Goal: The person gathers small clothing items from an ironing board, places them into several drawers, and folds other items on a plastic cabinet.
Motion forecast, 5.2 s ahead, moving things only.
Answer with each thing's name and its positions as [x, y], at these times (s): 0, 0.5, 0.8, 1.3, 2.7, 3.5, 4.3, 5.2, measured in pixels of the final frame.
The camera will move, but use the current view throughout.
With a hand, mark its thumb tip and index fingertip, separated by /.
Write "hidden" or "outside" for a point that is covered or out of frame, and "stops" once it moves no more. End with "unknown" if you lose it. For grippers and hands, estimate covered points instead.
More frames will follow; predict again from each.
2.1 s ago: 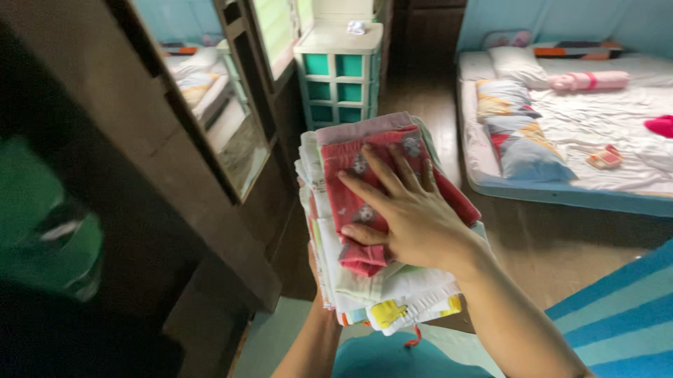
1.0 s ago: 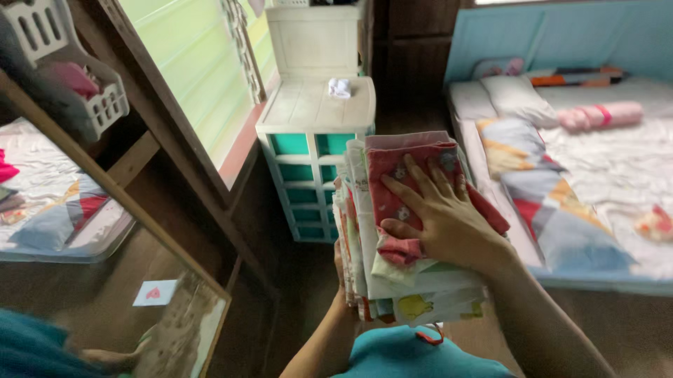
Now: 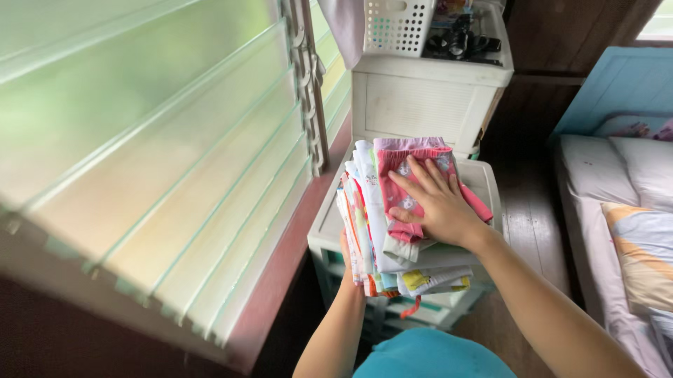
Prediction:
stack of folded clothes: [405, 223] [389, 202] [390, 193] [384, 192] [370, 191] stops
small white socks: [434, 179] [434, 179] [434, 179] [434, 179] [447, 185] [547, 223] [533, 302] [527, 299]
folded pink and cream shorts bundle: [419, 189] [398, 171] [397, 164] [383, 172] [376, 161] stops
left hand: [350, 224]/[369, 214] [350, 206]/[364, 193] [351, 203]/[364, 189] [346, 223]/[356, 228] [462, 230]/[463, 201] [538, 214]/[526, 202] [485, 350]/[476, 336] [509, 316]/[499, 317]
right hand: [393, 218]/[392, 175] [373, 179]/[378, 156] [369, 172]/[374, 153] [351, 186]/[356, 162] [429, 202]/[435, 190] [544, 231]/[535, 206] [529, 291]/[526, 293] [525, 285]/[521, 291]

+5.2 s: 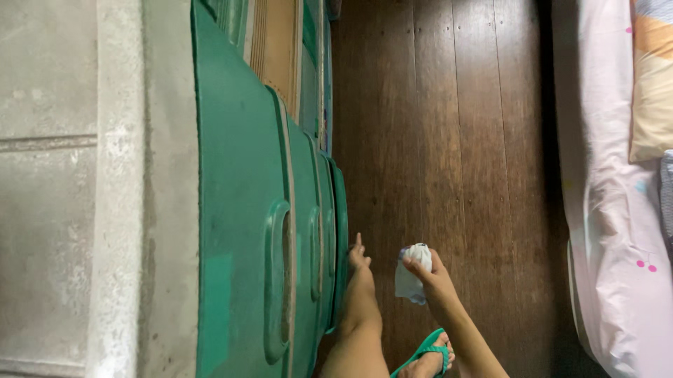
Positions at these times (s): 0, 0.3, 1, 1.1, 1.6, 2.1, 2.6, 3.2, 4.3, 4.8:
small white socks: [413, 271] [421, 264] [365, 194] [346, 192] [359, 195] [354, 212] hidden hidden hidden hidden
green plastic drawer with socks: [339, 242] [363, 240] [379, 248] [379, 248] [379, 248] [372, 261] [344, 245] hidden hidden hidden
left hand: [409, 245]/[400, 240] [436, 230]/[442, 232] [382, 212]/[366, 187] [363, 207]/[356, 180] [358, 208]/[336, 192] [404, 270]/[399, 256] [364, 283]/[358, 263] [429, 301]/[442, 303] unknown
right hand: [407, 258]/[408, 253] [422, 248]/[423, 244] [434, 235]/[431, 220] [422, 244]/[427, 225] [419, 255]/[426, 235] [422, 277]/[414, 271] [405, 292]/[399, 283] [415, 326]/[430, 302] outside outside

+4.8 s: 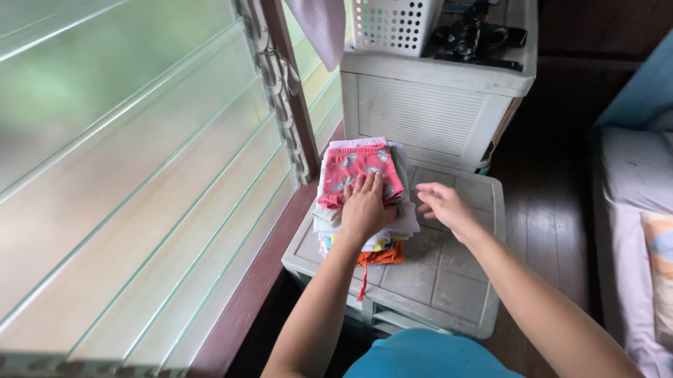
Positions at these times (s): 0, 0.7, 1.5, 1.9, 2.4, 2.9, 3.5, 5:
folded pink and cream shorts bundle: [360, 172] [367, 128] [502, 189] [467, 198] stops
green tank top: [387, 200] [387, 200] [387, 200] [387, 200] [387, 200] [369, 159] [391, 174] [453, 278]
left hand: [390, 210]/[379, 173] [378, 133]/[367, 146] [467, 156]/[466, 149] [426, 169]/[416, 149] [388, 222]/[386, 188] [372, 170]/[368, 167] [414, 236]/[435, 247] [396, 230]/[395, 199]
right hand: [421, 193]/[415, 188] [428, 179]/[430, 164] [530, 193]/[523, 180] [490, 207]/[499, 197] [453, 214]/[463, 198] [399, 198]/[391, 193] [403, 175]/[402, 163] [429, 221]/[426, 224]

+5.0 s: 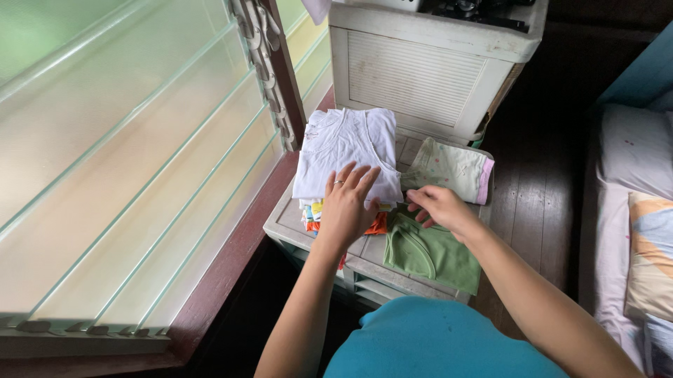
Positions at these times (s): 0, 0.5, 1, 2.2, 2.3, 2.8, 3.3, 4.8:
green plastic drawer with shirts: hidden hidden hidden hidden hidden hidden [483, 269] [550, 272]
white folded undershirt: [347, 152] [340, 147] [344, 141] [343, 96] [380, 94] [551, 173] [624, 184] outside
left hand: [375, 201]/[376, 168] [351, 150]/[355, 156] [335, 145]/[349, 155] [365, 139]/[374, 109] [396, 129]/[399, 119] [533, 128]/[514, 140] [524, 162]/[505, 184] [574, 179]/[556, 195]
right hand: [412, 193]/[409, 197] [414, 165]/[411, 168] [386, 183]/[376, 178] [394, 125]/[386, 124] [456, 122]/[439, 120] [500, 239]/[493, 236] [481, 224]/[464, 235] [607, 258]/[588, 266]

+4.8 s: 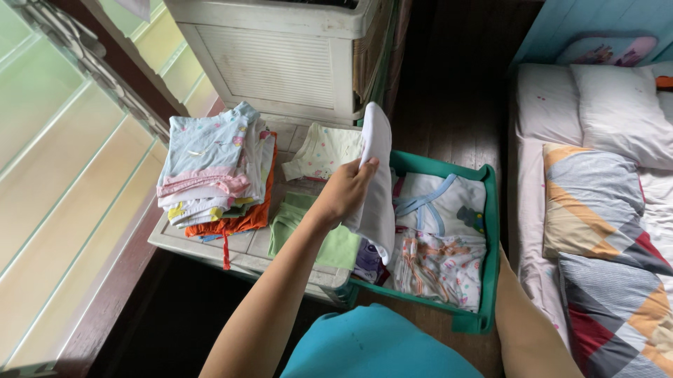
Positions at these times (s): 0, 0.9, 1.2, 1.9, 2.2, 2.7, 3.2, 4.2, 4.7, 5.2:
white folded undershirt: [376, 184] [451, 202] [467, 212] [444, 261] [440, 261] [441, 264] [418, 267] stops
folded light blue and pink shorts bundle: [207, 152] [207, 152] [207, 152] [207, 152] [207, 152] [207, 152] [207, 152] [214, 147] [241, 115] [324, 96]
left hand: [375, 159]/[377, 174] [449, 215]/[461, 204] [414, 202]/[422, 217] [415, 261]/[413, 226] [422, 295]/[440, 258] [424, 293]/[434, 253] [351, 217]/[341, 173] [231, 158]/[231, 150] [237, 70]/[242, 75] [321, 88]/[317, 69]
right hand: [478, 218]/[465, 228] [464, 185]/[459, 187] [504, 198]/[486, 200] [471, 270]/[486, 239] [452, 281]/[476, 231] [456, 283]/[478, 239] [366, 216]/[379, 181] [255, 156]/[251, 160] [328, 145]/[330, 132] [387, 108]/[391, 87]

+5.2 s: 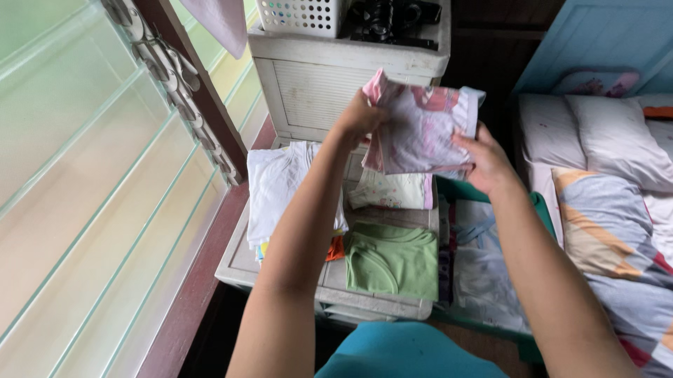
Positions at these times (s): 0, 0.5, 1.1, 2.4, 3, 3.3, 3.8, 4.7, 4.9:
folded light blue and pink shorts bundle: [423, 128] [393, 179] [385, 181] stops
white folded undershirt: [282, 189] [282, 189] [282, 189] [279, 171] [385, 155] [490, 223] [520, 279] [504, 283] [501, 283]
left hand: [386, 119]/[378, 101] [383, 203]/[371, 178] [397, 220]/[392, 189] [289, 165]/[287, 160] [293, 174]/[347, 174] [426, 205]/[439, 200] [483, 264]/[476, 247] [491, 313]/[490, 264] [487, 313]/[488, 267]
right hand: [457, 138]/[456, 119] [419, 185]/[420, 179] [395, 197]/[410, 172] [291, 158]/[283, 167] [425, 126]/[410, 112] [554, 216]/[548, 190] [571, 284]/[574, 272] [502, 290]/[512, 257] [500, 291]/[509, 258]

